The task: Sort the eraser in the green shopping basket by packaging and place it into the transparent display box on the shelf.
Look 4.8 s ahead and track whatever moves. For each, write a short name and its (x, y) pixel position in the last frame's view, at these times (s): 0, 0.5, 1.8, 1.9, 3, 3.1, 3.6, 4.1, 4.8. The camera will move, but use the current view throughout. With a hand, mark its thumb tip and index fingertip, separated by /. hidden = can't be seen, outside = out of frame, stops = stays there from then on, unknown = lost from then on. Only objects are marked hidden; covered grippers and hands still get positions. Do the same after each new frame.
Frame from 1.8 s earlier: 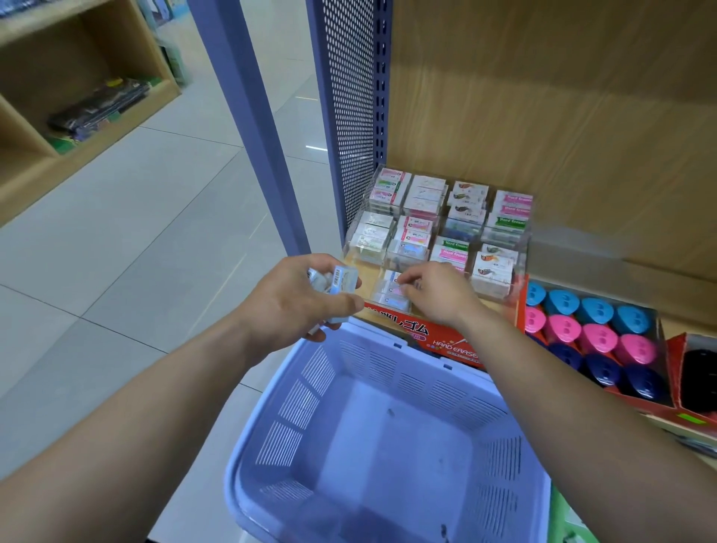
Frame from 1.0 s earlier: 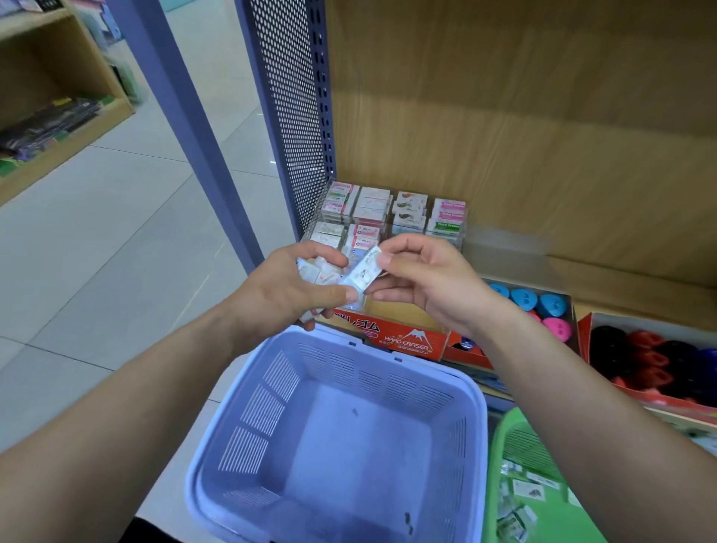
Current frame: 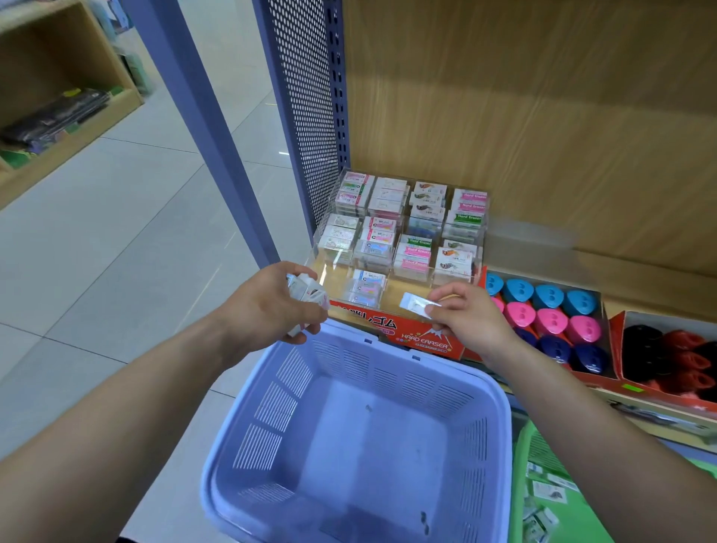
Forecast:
handful of small erasers: (307, 293) (294, 280) (315, 256) (308, 257) (291, 261) (288, 261) (306, 267) (315, 285) (351, 286)
white and pale blue eraser: (419, 305) (345, 234) hidden hidden hidden hidden hidden hidden hidden
pink-labelled wrapped eraser: hidden hidden (377, 253) (390, 247) (364, 274) stops
white eraser with orange picture: hidden hidden hidden hidden (306, 261) (304, 261) (331, 274) (372, 304) (466, 259)
left hand: (325, 314)/(320, 283) (321, 291)/(306, 274) (352, 277)/(340, 257) (332, 273)/(331, 259) (318, 274)/(306, 258) (318, 274)/(304, 260) (339, 290)/(323, 270) (338, 304)/(333, 290) (372, 299)/(369, 290)
right hand: (426, 308)/(429, 302) (355, 236)/(356, 230) (396, 254)/(391, 237) (406, 249)/(400, 234) (374, 272)/(368, 262) (375, 277)/(366, 265) (356, 256)/(343, 248) (387, 298)/(383, 293) (468, 269)/(469, 257)

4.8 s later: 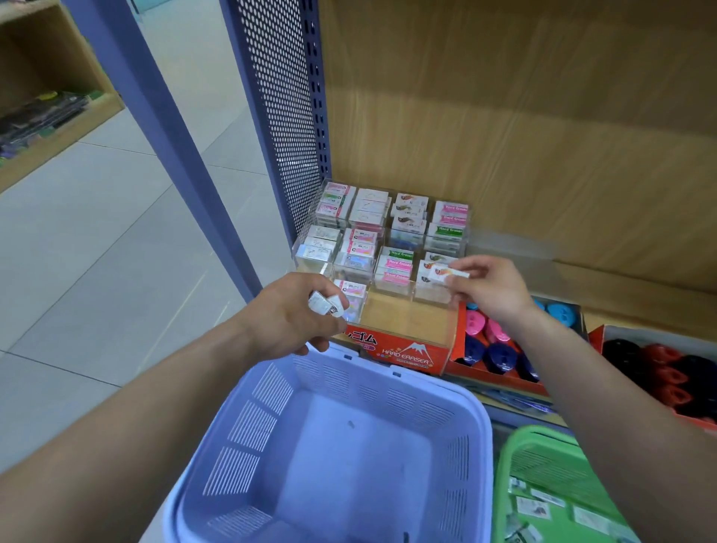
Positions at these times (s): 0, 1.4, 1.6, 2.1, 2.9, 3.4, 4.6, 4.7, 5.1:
handful of small erasers: (326, 303) (374, 283) (372, 282) hidden hidden hidden hidden hidden hidden
white eraser with orange picture: hidden (402, 288) (408, 295) (425, 294) (434, 273) hidden (423, 270) (423, 270) hidden
white eraser with faint print: hidden hidden hidden (359, 293) (364, 290) (384, 280) (318, 240) stops
left hand: (348, 317)/(345, 307) (409, 302)/(407, 274) (405, 299)/(408, 281) (385, 303)/(384, 299) (365, 305)/(376, 286) (380, 286)/(383, 267) (290, 293)/(278, 267) (292, 290)/(280, 265) (318, 301)/(308, 273)
right hand: (449, 283)/(449, 271) (411, 286)/(407, 268) (415, 297)/(414, 278) (430, 298)/(427, 289) (442, 271)/(436, 272) (418, 265)/(405, 266) (327, 234)/(322, 228) (328, 238)/(322, 229) (345, 256)/(346, 242)

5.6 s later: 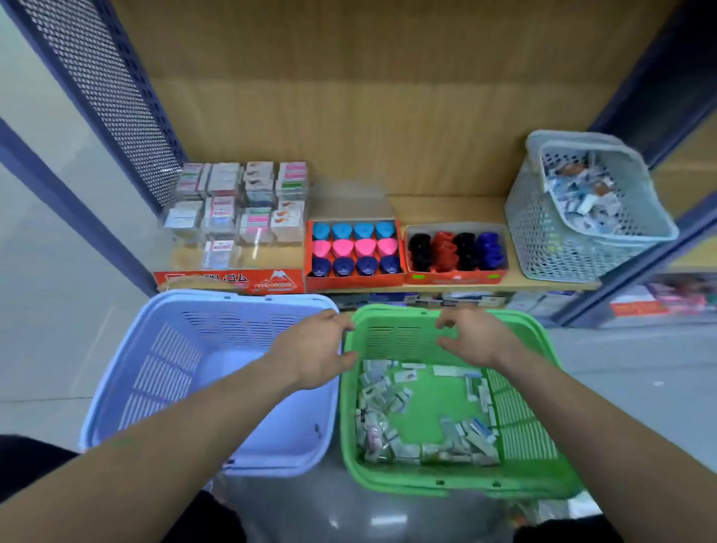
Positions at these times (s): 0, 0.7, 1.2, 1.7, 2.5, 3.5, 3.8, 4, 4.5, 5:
handful of assorted wrapped erasers: hidden hidden (403, 398) (398, 394) (410, 384) (390, 333) (345, 339) (327, 321) (322, 304) (261, 282)
white eraser with yellow-green edge: hidden hidden (429, 400) (421, 403) (427, 388) (443, 314) (412, 322) (405, 316) (382, 303) (342, 292)
left hand: (355, 353)/(351, 325) (408, 406)/(384, 357) (412, 413)/(380, 362) (415, 408)/(388, 380) (433, 398)/(403, 384) (423, 354)/(403, 315) (385, 367)/(364, 321) (359, 339)/(344, 299) (356, 317)/(336, 287) (296, 289)/(269, 260)
right hand: (436, 341)/(437, 327) (450, 402)/(446, 370) (427, 404)/(434, 394) (423, 423)/(422, 410) (426, 407)/(423, 390) (450, 323)/(440, 308) (417, 335)/(410, 311) (402, 331)/(398, 314) (379, 304)/(367, 307) (343, 300)/(339, 288)

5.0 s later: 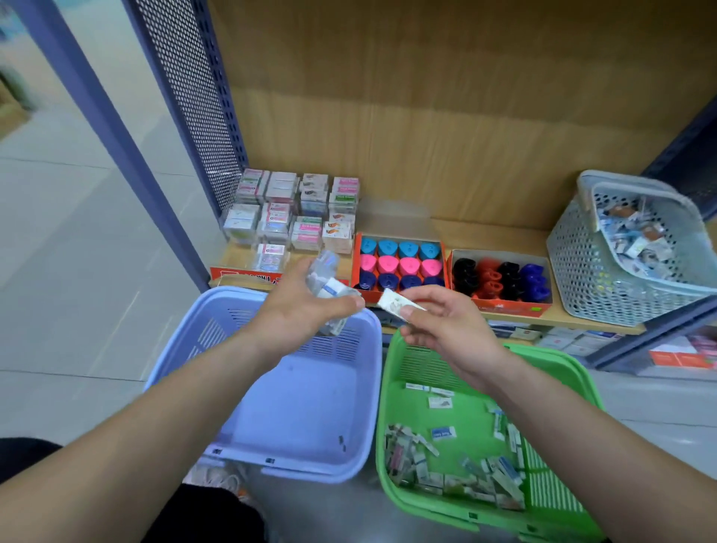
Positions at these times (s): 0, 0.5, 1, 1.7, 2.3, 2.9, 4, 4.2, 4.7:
handful of assorted wrapped erasers: (330, 288) (171, 238) (171, 235) (207, 231) (220, 240) (197, 251) (213, 240) stops
white eraser with yellow-green edge: (400, 306) (283, 226) (247, 204) (237, 198) (224, 190) (224, 190) hidden hidden hidden
translucent bluish eraser: hidden hidden hidden (207, 216) (258, 202) (273, 239) hidden hidden hidden
shiny clear-wrapped eraser: hidden hidden hidden hidden hidden hidden (238, 229) (234, 223) (258, 217)
left hand: (365, 298)/(338, 267) (214, 260)/(184, 234) (202, 249)/(179, 232) (236, 249)/(227, 224) (249, 248)/(242, 229) (225, 262)/(214, 249) (236, 224)/(238, 229) (232, 219)/(240, 227) (236, 247)/(231, 236)
right hand: (403, 314)/(399, 302) (288, 228)/(291, 221) (252, 200)/(256, 195) (217, 207)/(208, 198) (266, 197)/(259, 189) (280, 241)/(276, 232) (233, 247)/(225, 224) (241, 235)/(238, 217) (266, 223)/(273, 215)

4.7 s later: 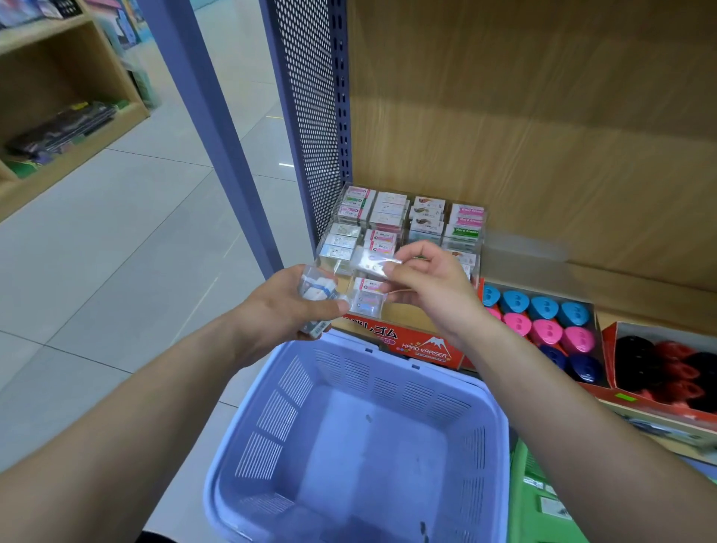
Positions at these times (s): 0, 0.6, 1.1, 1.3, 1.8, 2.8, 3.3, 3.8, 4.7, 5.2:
handful of assorted wrapped erasers: (318, 293) (312, 297) (330, 291) (338, 290) (339, 297) (326, 294) (325, 295) (347, 298) (348, 295) (347, 280)
shiny clear-wrapped eraser: (375, 263) (368, 287) hidden hidden hidden hidden hidden hidden hidden hidden
white eraser with green stripe: hidden hidden (353, 303) (371, 301) (390, 316) (376, 280) stops
white eraser with blue stripe: hidden hidden hidden hidden (341, 300) (328, 297) (328, 298) (353, 302) (405, 289) (392, 292)
left hand: (349, 305)/(342, 287) (338, 316)/(326, 292) (354, 321)/(345, 288) (362, 320)/(356, 287) (359, 325)/(358, 294) (337, 315)/(342, 289) (345, 316)/(341, 296) (378, 327)/(369, 299) (371, 314)/(369, 290) (373, 291)/(363, 274)
right hand: (385, 272)/(394, 263) (369, 292)/(367, 285) (361, 293)/(358, 291) (376, 301)/(370, 285) (387, 311)/(375, 301) (377, 276)/(390, 276) (375, 288)/(369, 286) (356, 300)/(362, 296) (392, 285)/(395, 278) (391, 310)/(393, 282)

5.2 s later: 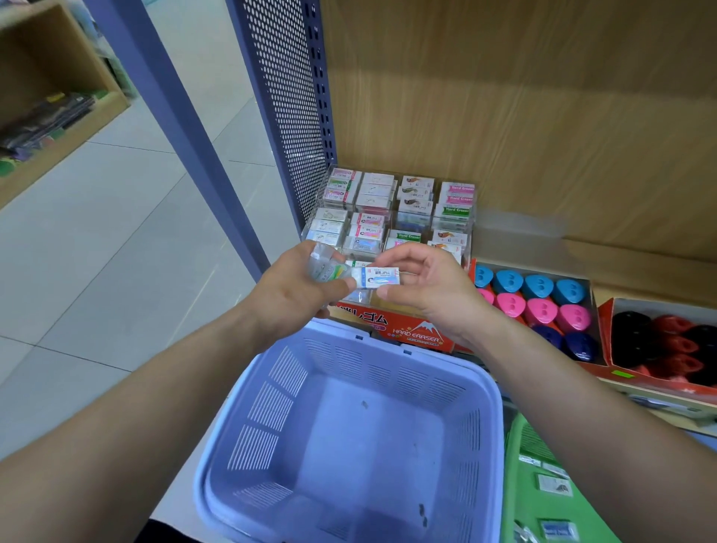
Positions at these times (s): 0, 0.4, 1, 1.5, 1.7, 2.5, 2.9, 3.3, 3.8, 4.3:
handful of assorted wrapped erasers: (328, 266) (328, 278) (290, 282) (322, 279) (327, 273) hidden hidden hidden hidden hidden
white eraser with blue stripe: (375, 277) (371, 296) (352, 294) stops
translucent eraser with green label: hidden hidden hidden (335, 283) (352, 282) (354, 276) hidden hidden hidden hidden
translucent eraser with green label: hidden hidden hidden hidden hidden (309, 289) (340, 284) (338, 289) (364, 260) (353, 267)
left hand: (355, 276)/(345, 259) (351, 293)/(342, 272) (308, 302)/(302, 279) (343, 301)/(342, 286) (342, 284)/(351, 283) (312, 307)/(319, 285) (339, 285)/(328, 284) (343, 304)/(328, 287) (337, 326)/(331, 274) (330, 338)/(328, 281)
right hand: (376, 295)/(377, 266) (380, 299)/(374, 286) (356, 290)/(351, 281) (338, 276)/(335, 272) (364, 274)/(353, 261) (360, 277)/(359, 263) (344, 297)/(340, 289) (346, 302)/(349, 291) (369, 256)/(367, 249) (365, 265)/(362, 260)

